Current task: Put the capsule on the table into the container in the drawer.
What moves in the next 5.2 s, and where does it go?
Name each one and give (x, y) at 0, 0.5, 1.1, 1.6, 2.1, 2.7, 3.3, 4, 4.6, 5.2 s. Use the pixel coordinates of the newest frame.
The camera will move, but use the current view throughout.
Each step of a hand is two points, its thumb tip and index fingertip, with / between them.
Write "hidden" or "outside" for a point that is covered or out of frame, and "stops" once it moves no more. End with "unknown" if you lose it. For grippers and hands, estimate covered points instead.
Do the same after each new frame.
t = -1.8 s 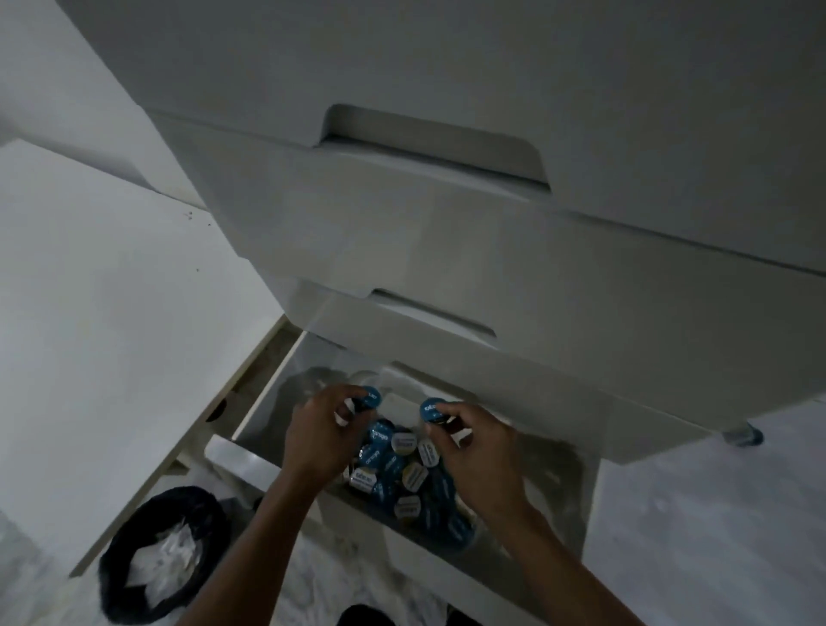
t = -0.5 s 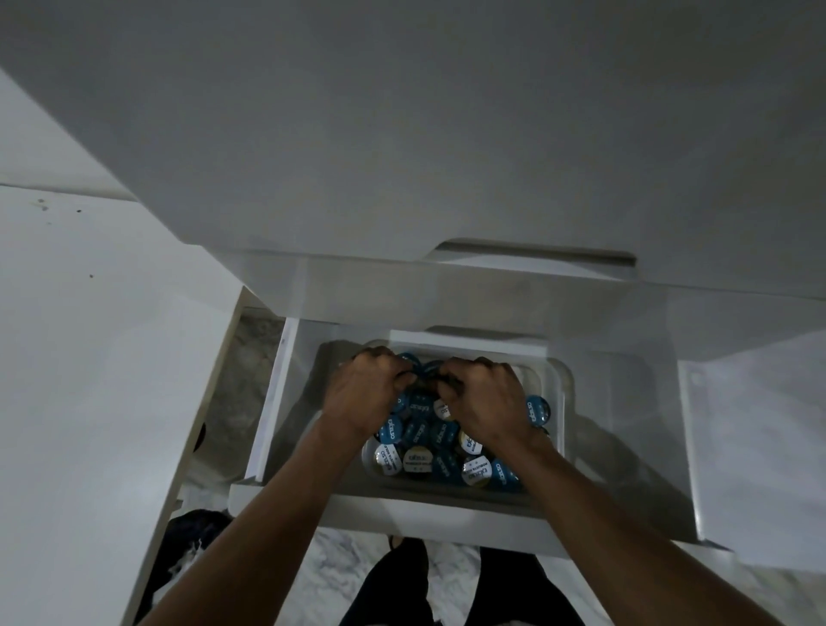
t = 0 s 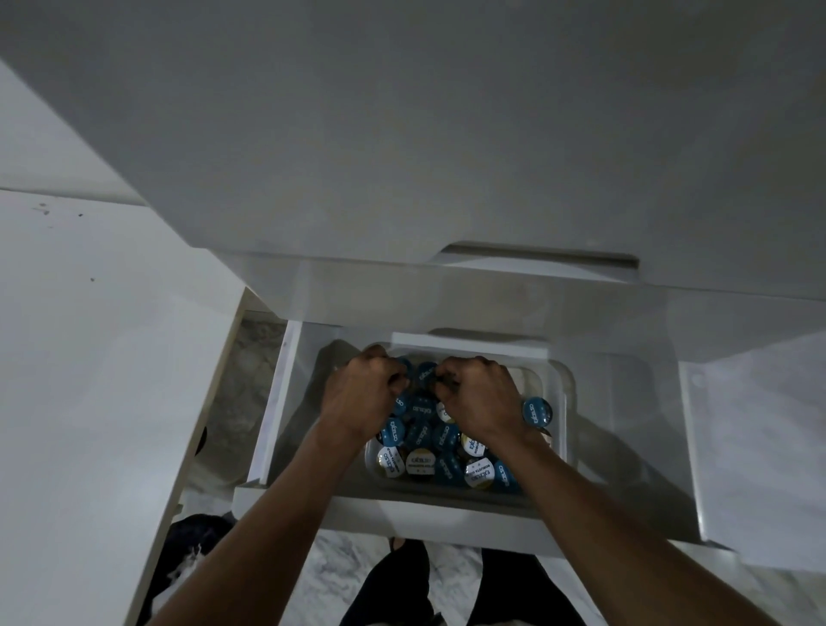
blue-lidded coffee capsule: hidden hidden (717, 276) (717, 276) (711, 275) (716, 301) (726, 301) (803, 330) (813, 548) (460, 386)
white-lidded coffee capsule: hidden hidden (754, 293) (754, 293) (766, 296) (780, 301) (777, 303) outside outside (526, 396)
left hand: (404, 373)/(403, 376) (436, 384)/(430, 372) outside outside/(825, 315) (712, 285)/(708, 261) (720, 294)/(701, 299) (739, 314)/(719, 297) (808, 346)/(806, 328) (813, 576)/(820, 561) (468, 401)/(459, 384)
right hand: (436, 381)/(434, 368) (461, 397)/(468, 372) outside outside (764, 308)/(750, 278) (770, 312)/(779, 297) (774, 317)/(780, 302) outside outside (522, 408)/(524, 394)

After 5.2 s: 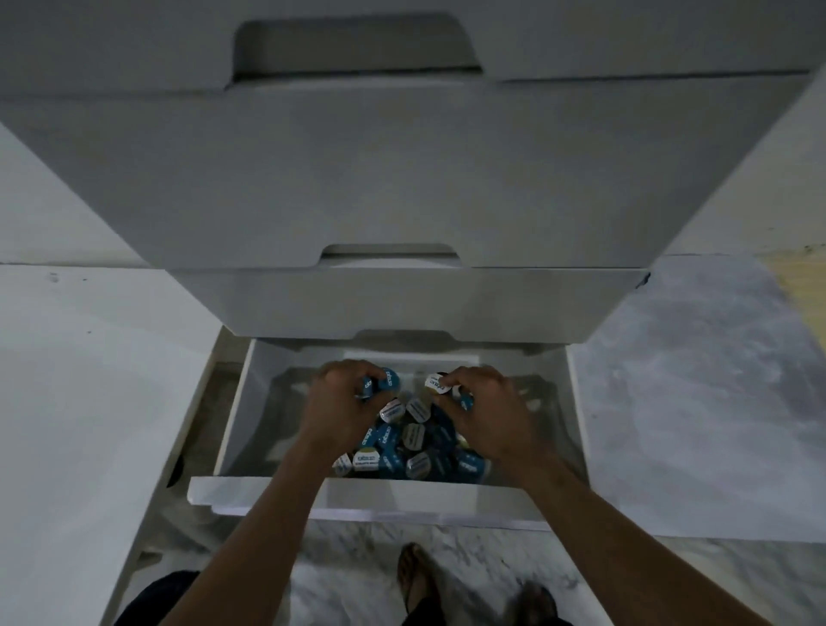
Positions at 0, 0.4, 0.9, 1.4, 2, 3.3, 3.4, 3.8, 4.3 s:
blue-lidded coffee capsule: (386, 381) (396, 380) (399, 380) (393, 382) (392, 382) (412, 384) stops
white-lidded coffee capsule: (439, 383) (426, 381) (422, 379) (425, 384) (420, 385) (434, 384) stops
left hand: (392, 393)/(384, 379) (401, 390)/(397, 377) (397, 388)/(398, 376) (394, 387)/(393, 384) (394, 387)/(392, 382) (770, 377)/(750, 358) (776, 359)/(750, 341) (678, 287)/(657, 267) (645, 292)/(629, 271)
right hand: (436, 394)/(441, 384) (424, 388)/(422, 374) (424, 385)/(423, 372) (424, 392)/(424, 377) (418, 393)/(418, 376) (815, 340)/(808, 324) outside/(820, 311) (714, 277)/(708, 258) (650, 279)/(636, 271)

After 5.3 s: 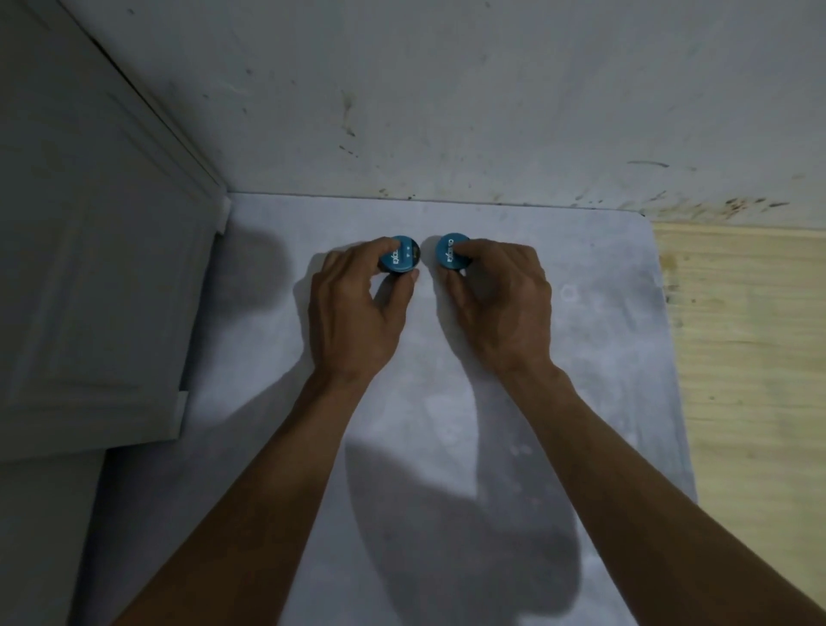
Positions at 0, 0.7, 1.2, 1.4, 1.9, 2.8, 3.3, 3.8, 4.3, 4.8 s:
blue-lidded coffee capsule: (399, 254) (373, 291) outside hidden outside outside outside outside outside outside
blue-lidded coffee capsule: (453, 252) (467, 304) outside outside outside outside outside outside outside outside
left hand: (413, 272)/(389, 244) (386, 319)/(367, 284) outside unknown
right hand: (436, 264)/(459, 251) (456, 332)/(482, 307) outside outside outside outside outside outside outside outside

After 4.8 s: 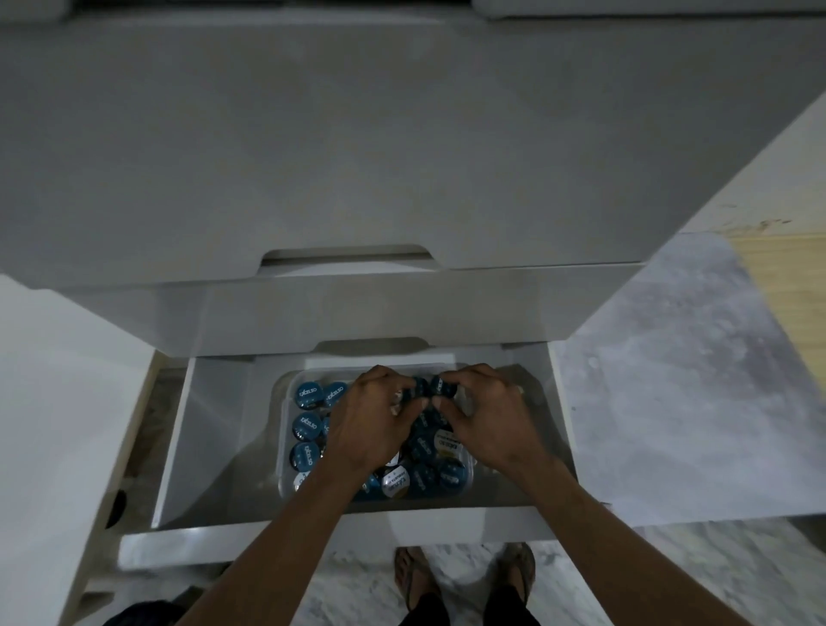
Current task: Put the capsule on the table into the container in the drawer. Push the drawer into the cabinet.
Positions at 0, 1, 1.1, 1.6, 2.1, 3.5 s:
white plastic drawer: (368, 458) (368, 458) (368, 458) (378, 456) (376, 418) (378, 347)
left hand: (423, 397)/(419, 386) outside/(387, 574) (389, 625)/(358, 552) (313, 554)/(289, 489) (312, 485)/(292, 429) (336, 351)/(282, 324)
right hand: (439, 398)/(439, 378) (485, 616)/(482, 564) outside/(480, 563) (438, 545)/(453, 490) (429, 477)/(447, 424) (413, 338)/(453, 304)

